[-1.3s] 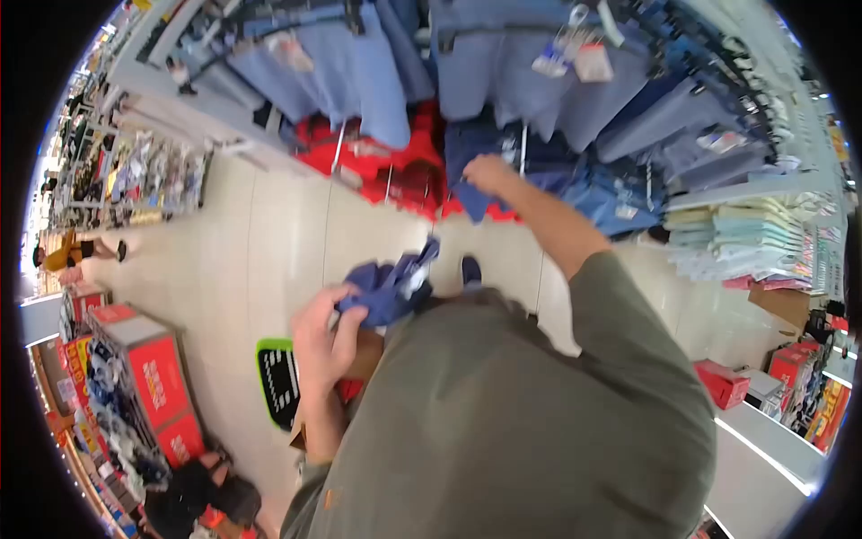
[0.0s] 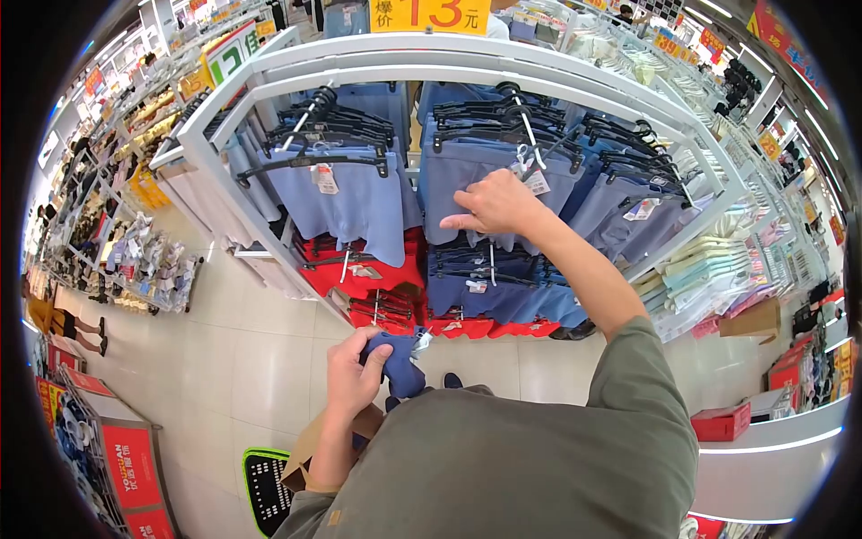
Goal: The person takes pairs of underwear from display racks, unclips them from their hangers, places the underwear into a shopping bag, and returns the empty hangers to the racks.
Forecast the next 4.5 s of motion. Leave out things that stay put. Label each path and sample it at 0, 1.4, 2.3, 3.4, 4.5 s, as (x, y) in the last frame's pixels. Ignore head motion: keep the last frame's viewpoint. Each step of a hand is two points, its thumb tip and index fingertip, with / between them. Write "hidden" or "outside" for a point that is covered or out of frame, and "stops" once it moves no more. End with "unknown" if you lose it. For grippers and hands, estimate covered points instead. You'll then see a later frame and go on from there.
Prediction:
navy blue boxer briefs: (396, 361) (295, 376) (360, 401) (413, 360) (398, 369)
black clip hanger: hidden (294, 355) (454, 390) (392, 265) (390, 299)
brown paper shopping bag: (330, 442) (232, 436) (332, 466) (344, 436) (327, 447)
left hand: (390, 344)/(384, 336) (294, 361)/(295, 351) (318, 367)/(327, 353) (289, 290)/(301, 283) (293, 310)/(307, 303)
right hand: (445, 226)/(480, 207) (282, 341)/(306, 348) (514, 336)/(513, 306) (503, 366)/(505, 355) (494, 349)/(492, 333)

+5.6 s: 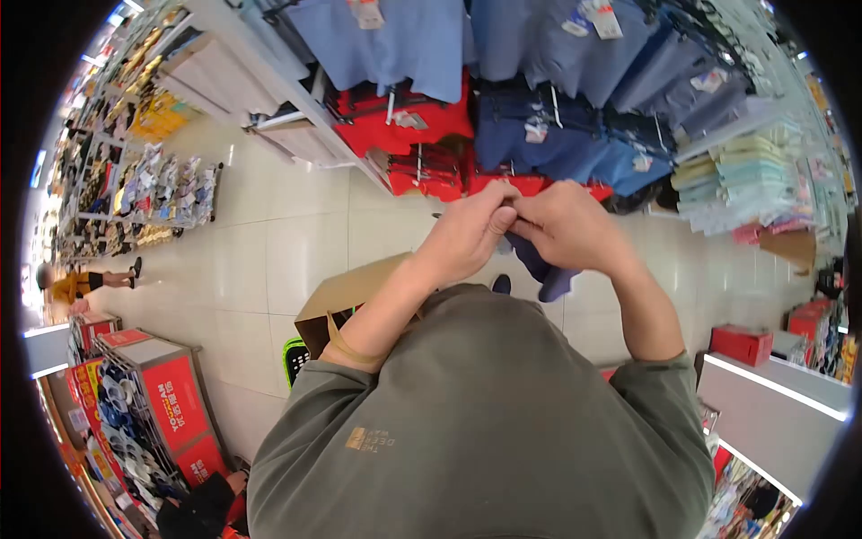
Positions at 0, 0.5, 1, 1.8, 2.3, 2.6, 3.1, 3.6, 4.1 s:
navy blue boxer briefs: (541, 263) (541, 261) (559, 252) (559, 262) (555, 266) (558, 256) (555, 246) (539, 246) (532, 253)
black clip hanger: (489, 198) (494, 225) (484, 242) (500, 239) (502, 225) (505, 236) (504, 236) (505, 232) (505, 220)
brown paper shopping bag: (350, 307) (372, 302) (364, 310) (376, 302) (377, 305) (370, 303) (372, 301) stops
left hand: (515, 210)/(514, 195) (526, 218)/(522, 217) (542, 262)/(531, 238) (544, 268)/(531, 242) (536, 245)/(530, 224) (536, 255)/(536, 238) (535, 246)/(539, 235) (538, 234)/(542, 223) (536, 228)/(539, 211)
right hand: (518, 225)/(530, 224) (566, 242)/(574, 233) (550, 229)/(554, 227) (564, 228)/(559, 234) (569, 230)/(565, 237) (567, 208)/(563, 218) (571, 226)/(567, 214) (558, 216)/(557, 189) (537, 239)/(534, 219)

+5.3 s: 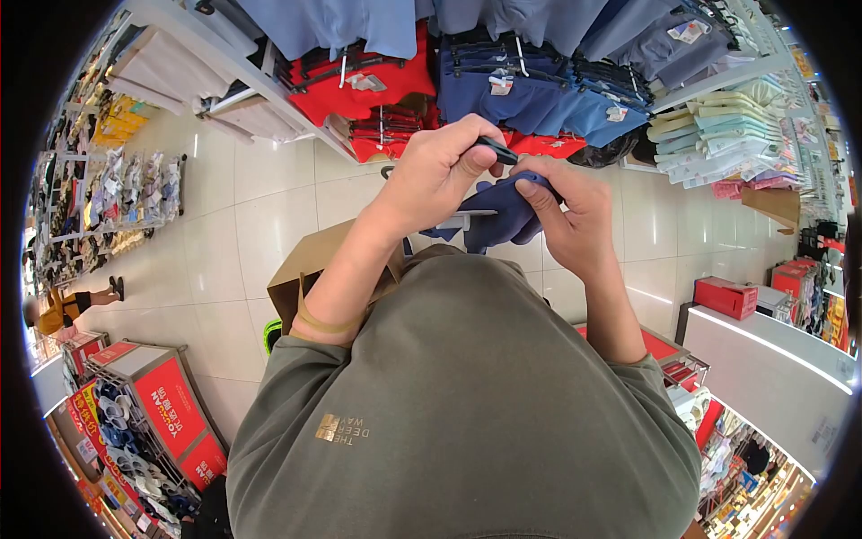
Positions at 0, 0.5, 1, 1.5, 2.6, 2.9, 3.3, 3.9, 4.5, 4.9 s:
navy blue boxer briefs: (498, 213) (503, 205) (493, 196) (543, 126) (529, 214) (544, 228) (529, 187) (554, 67) outside outside
black clip hanger: (485, 148) (501, 167) (519, 139) (552, 64) (652, 233) (668, 227) (617, 153) (627, 2) outside outside
brown paper shopping bag: (323, 275) (324, 274) (325, 282) (325, 285) (477, 282) (494, 281) (502, 255) (437, 95) (397, 82) (417, 113)
left hand: (500, 150)/(501, 146) (506, 158)/(508, 152) (511, 141)/(512, 124) (407, 101)/(408, 81) (581, 215)/(585, 200) (598, 220)/(599, 206) (545, 138)/(534, 125) (504, 20)/(492, 4) (458, 32)/(455, 25) (474, 55)/(469, 46)
right hand: (520, 181)/(518, 169) (527, 176)/(533, 169) (533, 154)/(538, 141) (661, 125)/(656, 112) (602, 208)/(599, 208) (619, 215)/(617, 211) (710, 166)/(731, 130) (647, 12)/(649, 17) outside outside

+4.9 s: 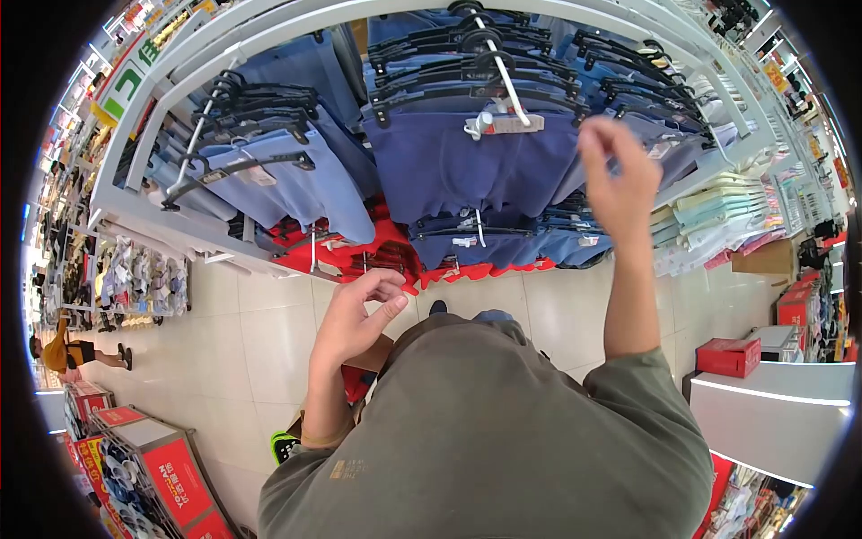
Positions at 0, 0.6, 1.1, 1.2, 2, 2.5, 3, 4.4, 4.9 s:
red boxer briefs: hidden hidden hidden hidden hidden hidden outside (333, 393) (341, 429)
brown paper shopping bag: (357, 375) (448, 461) (421, 534) (402, 538) (290, 509) (307, 510) (306, 522) (242, 421) (242, 432)
left hand: (403, 301)/(401, 283) (474, 374)/(468, 361) (409, 464)/(401, 456) (378, 473)/(373, 466) (354, 445)/(350, 438) (319, 444)/(316, 438) (288, 447)/(292, 440) (331, 426)/(325, 417) (334, 443)/(333, 426)
right hand: (582, 139)/(587, 125) (551, 362)/(553, 350) (506, 412)/(506, 402) (479, 428)/(479, 420) (335, 492)/(325, 483) (322, 516)/(314, 505) outside (327, 430)/(322, 399) (349, 444)/(371, 445)

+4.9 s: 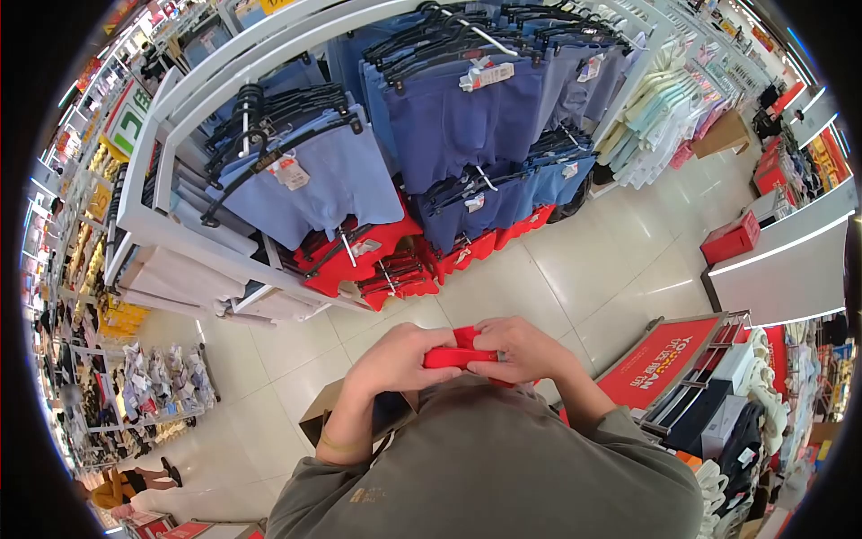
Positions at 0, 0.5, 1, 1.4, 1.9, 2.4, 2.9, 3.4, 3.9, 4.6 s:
red boxer briefs: (461, 354) (530, 315) (543, 271) (522, 277) (488, 270) (432, 335) (360, 391) (333, 383) (323, 354) (314, 349)
brown paper shopping bag: (353, 415) (481, 397) (493, 390) (467, 393) (429, 422) (394, 444) (346, 481) (327, 481) (322, 452) (337, 418)
left hand: (459, 371)/(451, 355) (491, 297)/(483, 299) (423, 260)/(429, 261) (396, 262)/(404, 262) (401, 289)/(396, 286) (421, 339)/(418, 337) (358, 389)/(355, 384) (304, 382)/(307, 373) (318, 361)/(317, 362) (311, 362)/(307, 363)
right hand: (473, 369)/(495, 357) (585, 332)/(579, 314) (618, 238)/(612, 227) (607, 198)/(592, 182) (588, 192)/(580, 190) (505, 286)/(486, 261) (369, 393)/(371, 382) (335, 376)/(331, 366) (355, 257)/(352, 255) (350, 243)/(352, 230)

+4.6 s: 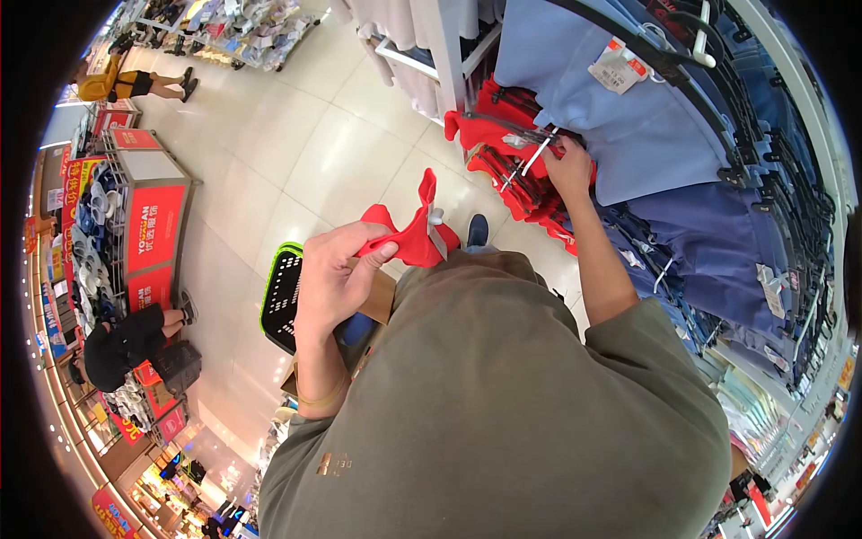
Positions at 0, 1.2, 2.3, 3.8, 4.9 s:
red boxer briefs: (411, 236) (431, 213) (337, 271) (447, 404) (412, 356)
black clip hanger: (512, 127) (531, 119) (433, 288) (495, 390) (456, 343)
brown paper shopping bag: (353, 330) (353, 313) (235, 276) (332, 416) (274, 363)
left hand: (392, 243)/(387, 239) (419, 226)/(413, 217) (336, 267)/(341, 264) (462, 398)/(461, 387) (434, 345)/(424, 333)
right hand: (543, 148)/(557, 141) (544, 133)/(542, 123) (447, 312)/(444, 302) (509, 408)/(506, 392) (454, 346)/(462, 341)

